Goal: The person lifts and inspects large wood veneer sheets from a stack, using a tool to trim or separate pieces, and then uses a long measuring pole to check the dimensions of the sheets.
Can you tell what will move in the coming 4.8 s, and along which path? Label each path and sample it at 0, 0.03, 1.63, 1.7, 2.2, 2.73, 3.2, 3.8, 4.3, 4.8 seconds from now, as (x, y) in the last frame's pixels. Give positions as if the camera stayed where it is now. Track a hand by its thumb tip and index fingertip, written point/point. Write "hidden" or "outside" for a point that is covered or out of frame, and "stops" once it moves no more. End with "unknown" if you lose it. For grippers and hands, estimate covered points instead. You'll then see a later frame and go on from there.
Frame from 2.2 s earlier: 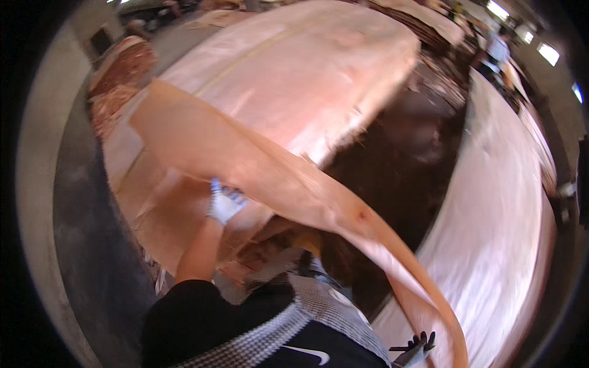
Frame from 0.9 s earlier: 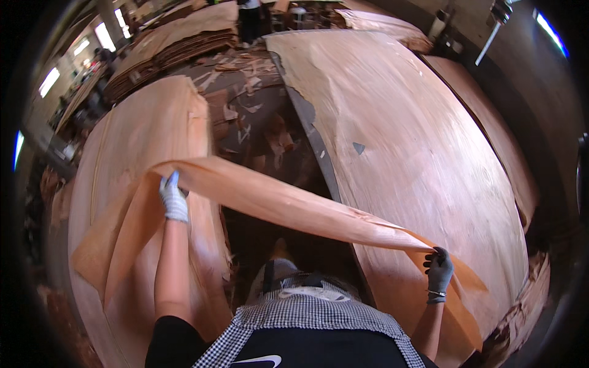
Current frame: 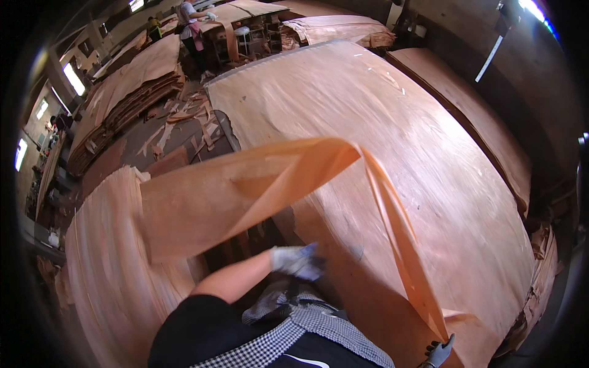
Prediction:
wide wood veneer sheet: (341, 156) (338, 160) (348, 258) (355, 260) (363, 262) (363, 263) (362, 262) (327, 194) (329, 243) (329, 243)
black utility knife: hidden hidden (364, 310) (371, 319) (368, 332) (370, 336) (372, 344) (353, 280) (332, 191) (287, 137)
left hand: (336, 227)/(347, 230) (312, 232)/(321, 230) (253, 159)/(258, 166) (259, 166)/(263, 173) (269, 173)/(268, 180) (269, 177)/(269, 183) (270, 179)/(275, 185) (269, 175)/(271, 181) (266, 172)/(262, 186) (241, 84)/(242, 85)
right hand: (444, 341)/(452, 335) (442, 340)/(451, 334) (353, 308)/(362, 307) (365, 315)/(372, 314) (363, 330)/(369, 326) (367, 334)/(372, 331) (370, 344)/(372, 343) (349, 280)/(350, 277) (325, 190)/(327, 193) (284, 139)/(284, 143)

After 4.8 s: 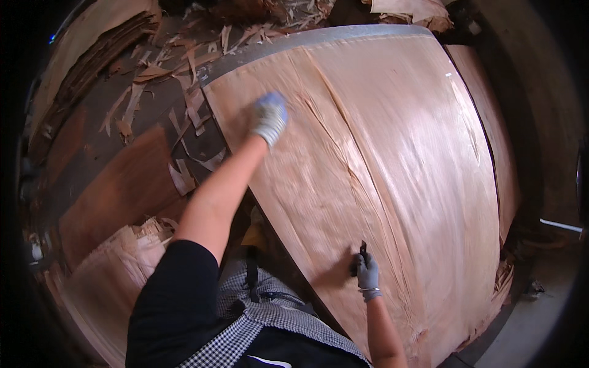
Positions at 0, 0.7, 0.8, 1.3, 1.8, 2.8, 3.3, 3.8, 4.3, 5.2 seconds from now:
long narrow veneer strip: hidden hidden hidden hidden hidden hidden (420, 360) (421, 363) outside (433, 344)
black utility knife: (363, 250) (295, 119) (332, 186) (369, 264) (400, 336) outside outside outside outside outside
left hand: (280, 105)/(281, 104) (253, 86)/(256, 72) (250, 85)/(254, 73) (345, 251)/(352, 243) (372, 280)/(376, 271) outside outside/(403, 365) outside/(399, 362) outside/(402, 366) outside/(397, 366)
right hand: (359, 255)/(358, 257) (304, 133)/(308, 132) (338, 200)/(342, 198) (364, 265)/(364, 263) (398, 338)/(398, 336) outside outside outside outside outside

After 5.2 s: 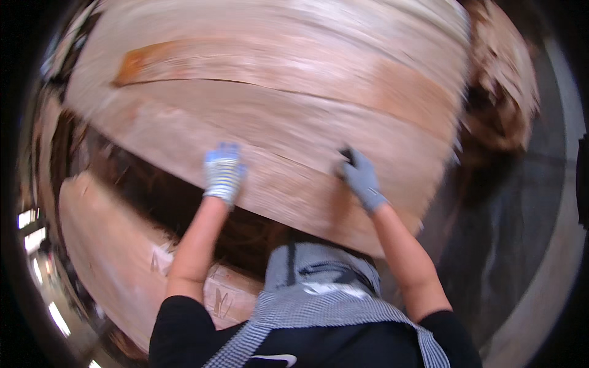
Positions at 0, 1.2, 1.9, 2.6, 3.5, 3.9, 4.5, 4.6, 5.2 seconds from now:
black utility knife: (347, 155) (345, 181) stops
white tape strip: hidden (467, 124) (473, 124) (500, 116) (471, 66) (509, 108) (484, 204) (483, 203) (416, 214)
left hand: (242, 168)/(235, 150) (459, 162)/(457, 156) (463, 145)/(457, 141) (486, 121)/(481, 123) (445, 82)/(439, 75) (503, 133)/(497, 116) (477, 211)/(473, 212) (467, 221)/(463, 219) (405, 224)/(397, 214)
right hand: (343, 161)/(342, 152) (461, 239)/(458, 234) (492, 152)/(489, 146) (490, 121)/(486, 121) (486, 59)/(487, 60) (495, 131)/(496, 126) (477, 170)/(474, 175) (468, 147)/(465, 149) (408, 200)/(409, 191)

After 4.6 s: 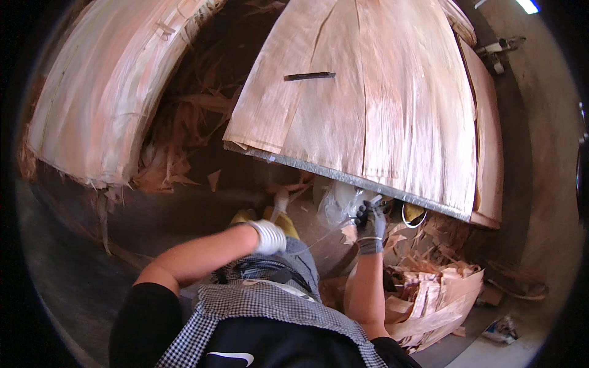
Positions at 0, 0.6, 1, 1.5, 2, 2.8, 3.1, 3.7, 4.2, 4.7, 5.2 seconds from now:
long narrow veneer strip: (379, 37) (379, 37) (379, 37) (379, 37) (379, 37) (379, 37) (379, 37) (379, 37) (379, 37) outside outside
black utility knife: (309, 76) (309, 76) (309, 76) (309, 76) (262, 25) (334, 8) (333, 17) outside outside outside outside
white tape strip: (327, 236) (293, 144) (338, 145) (336, 109) (280, 9) (311, 2) (310, 2) outside outside outside outside
left hand: (297, 223)/(296, 220) (275, 146)/(283, 137) (277, 99)/(275, 92) (320, 73)/(316, 64) (259, 38)/(253, 40) (313, 5)/(324, 1) (321, 11)/(334, 16) outside outside outside outside
right hand: (369, 201)/(365, 200) (298, 148)/(304, 153) (344, 88)/(342, 91) (347, 60)/(349, 64) (285, 24)/(282, 28) (330, 9)/(327, 12) (327, 19)/(324, 23) outside outside outside outside

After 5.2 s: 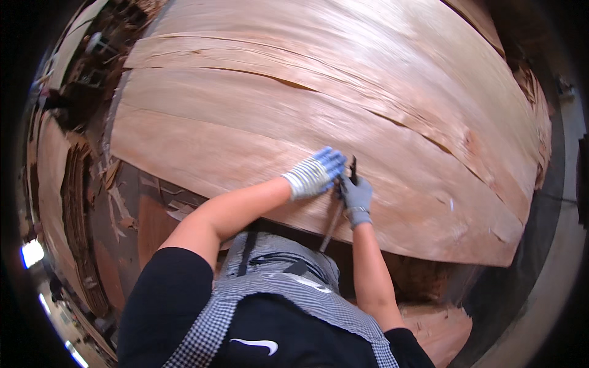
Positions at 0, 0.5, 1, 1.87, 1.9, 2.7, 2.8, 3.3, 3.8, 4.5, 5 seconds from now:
long narrow veneer strip: (354, 94) (354, 94) (354, 94) (354, 94) (354, 94) (281, 60) (272, 50) (408, 103) (455, 154) (502, 284) (516, 277)
black utility knife: (353, 172) (268, 155) (242, 137) (153, 115) (151, 118) (119, 148) (129, 162) outside outside (439, 366) (510, 308)
white tape strip: (332, 225) (259, 220) (223, 180) (142, 116) (141, 117) (122, 126) (138, 189) outside outside (440, 359) (507, 308)
left hand: (331, 184)/(343, 166) (212, 172)/(214, 168) (210, 137)/(221, 126) (132, 122)/(137, 110) (131, 124)/(136, 112) (111, 98)/(115, 90) (82, 133)/(96, 131) (282, 168)/(303, 188) (457, 159)/(461, 171) (506, 303)/(506, 302) (518, 290)/(519, 290)
right hand: (343, 173)/(341, 183) (259, 162)/(261, 163) (236, 138)/(243, 138) (145, 120)/(151, 125) (143, 122)/(149, 126) (117, 146)/(115, 139) (121, 152)/(123, 145) outside outside (439, 362)/(440, 361) (512, 306)/(510, 305)

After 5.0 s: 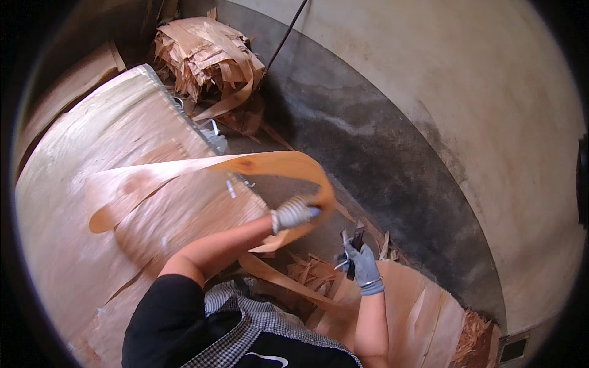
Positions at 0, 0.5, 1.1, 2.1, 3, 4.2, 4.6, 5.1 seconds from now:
long narrow veneer strip: (318, 179) (386, 162) (389, 85) (245, 48) (223, 35) (223, 35) hidden hidden
black utility knife: (354, 248) (400, 181) (398, 83) (251, 22) (165, 83) (197, 97) (231, 150) (307, 243)
white tape strip: (342, 264) (414, 169) hidden hidden hidden hidden hidden hidden
left hand: (319, 211)/(324, 204) (369, 165)/(374, 150) (304, 112)/(302, 105) (230, 128)/(231, 134) (254, 144)/(254, 149) (289, 151)/(289, 155) (309, 171)/(307, 177) (349, 220)/(348, 225)
right hand: (349, 243)/(345, 245) (405, 170)/(403, 169) (391, 78)/(391, 82) (247, 20)/(249, 22) (163, 85)/(164, 87) (185, 95)/(186, 96) (237, 152)/(235, 156) (311, 240)/(307, 245)

